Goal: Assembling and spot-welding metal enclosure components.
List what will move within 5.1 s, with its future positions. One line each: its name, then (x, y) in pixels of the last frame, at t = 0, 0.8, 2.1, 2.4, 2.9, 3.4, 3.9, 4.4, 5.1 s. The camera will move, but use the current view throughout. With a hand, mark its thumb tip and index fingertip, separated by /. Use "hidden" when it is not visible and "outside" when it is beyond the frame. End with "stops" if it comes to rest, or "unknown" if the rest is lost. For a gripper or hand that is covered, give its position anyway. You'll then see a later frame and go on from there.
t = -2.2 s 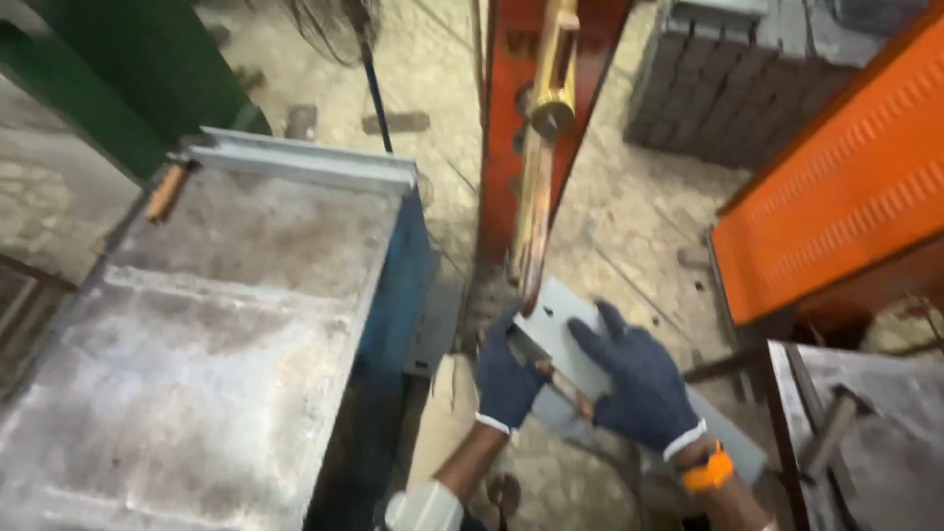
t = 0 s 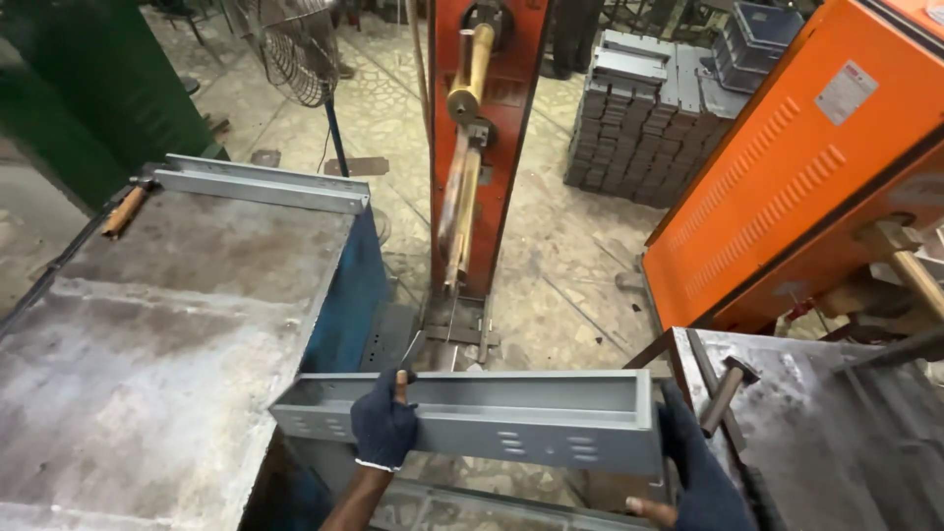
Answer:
grey sheet-metal enclosure frame: (472, 435) (466, 395) (358, 324) (364, 307) (370, 312) (373, 313) (375, 317) (372, 314) (370, 322)
small flat metal strip: (409, 354) hidden (364, 239) (365, 224) (384, 285) (475, 250) (461, 246) hidden hidden
left hand: (401, 374)/(407, 376) (364, 308)/(361, 302) (349, 246)/(358, 270) (352, 235)/(361, 259) (369, 281)/(378, 286) (389, 269)/(380, 240) stops
right hand: outside/(720, 464) (522, 434)/(544, 423) (402, 296)/(443, 236) (404, 287)/(439, 231) (418, 296)/(440, 279) (479, 261)/(481, 248) (467, 258)/(466, 242) (449, 228)/(442, 228) (445, 241)/(438, 235)

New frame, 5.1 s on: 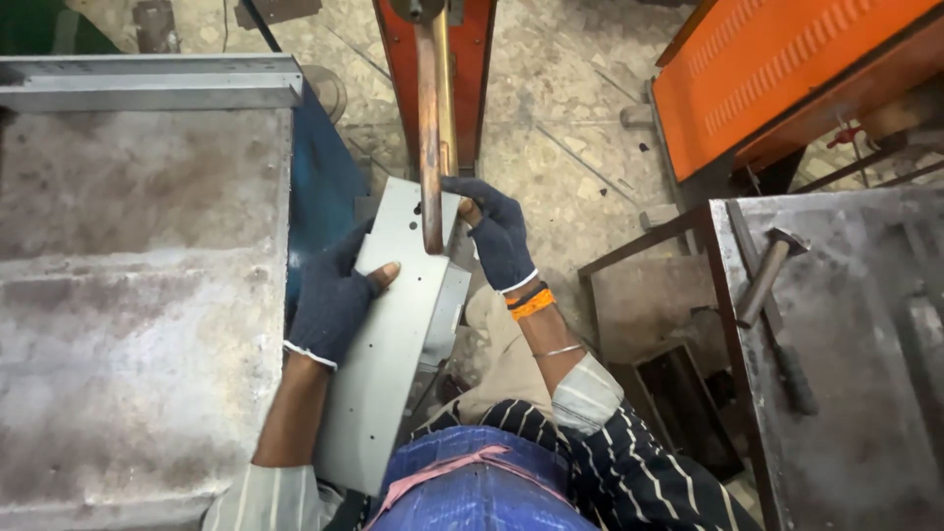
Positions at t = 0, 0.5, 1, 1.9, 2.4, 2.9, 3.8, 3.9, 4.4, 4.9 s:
grey sheet-metal enclosure frame: (391, 333) (384, 341) (384, 346) (386, 342) (382, 341) (380, 340) (325, 296) (325, 293) (330, 311) (369, 382)
left hand: (395, 267)/(381, 223) (392, 275)/(376, 229) (391, 277)/(378, 233) (387, 274)/(376, 232) (388, 277)/(374, 235) (387, 275)/(377, 230) (374, 220)/(337, 181) (374, 222)/(341, 187) (358, 222)/(349, 223) (390, 292)/(383, 301)
right hand: (457, 201)/(444, 188) (456, 209)/(448, 195) (434, 268)/(445, 197) (433, 252)/(451, 196) (437, 257)/(452, 203) (433, 257)/(452, 203) (427, 276)/(454, 218) (435, 278)/(455, 222) (458, 257)/(461, 228) (537, 286)/(535, 277)

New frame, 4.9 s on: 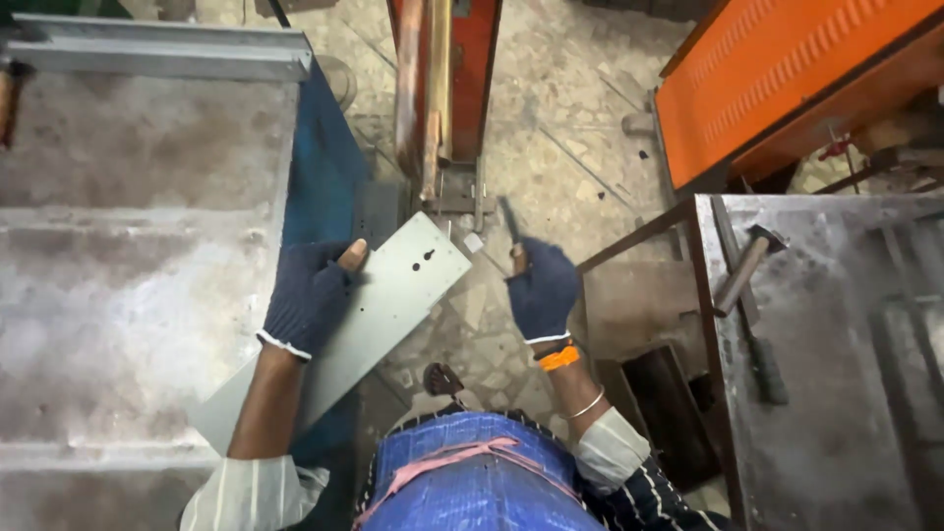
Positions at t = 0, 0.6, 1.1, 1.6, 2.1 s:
grey sheet-metal enclosure frame: (344, 335) (552, 421) (609, 384) (698, 390) (917, 454)
small flat metal strip: (510, 226) (636, 362) (706, 317) (732, 194) (720, 202)
left hand: (369, 248)/(363, 260) (626, 363)/(611, 337) (706, 337)/(679, 350) (741, 215)/(709, 220) (733, 210)/(705, 233)
right hand: (514, 257)/(513, 247) (668, 364)/(666, 354) (700, 469)/(710, 444) (741, 422)/(782, 430) (933, 401)/outside

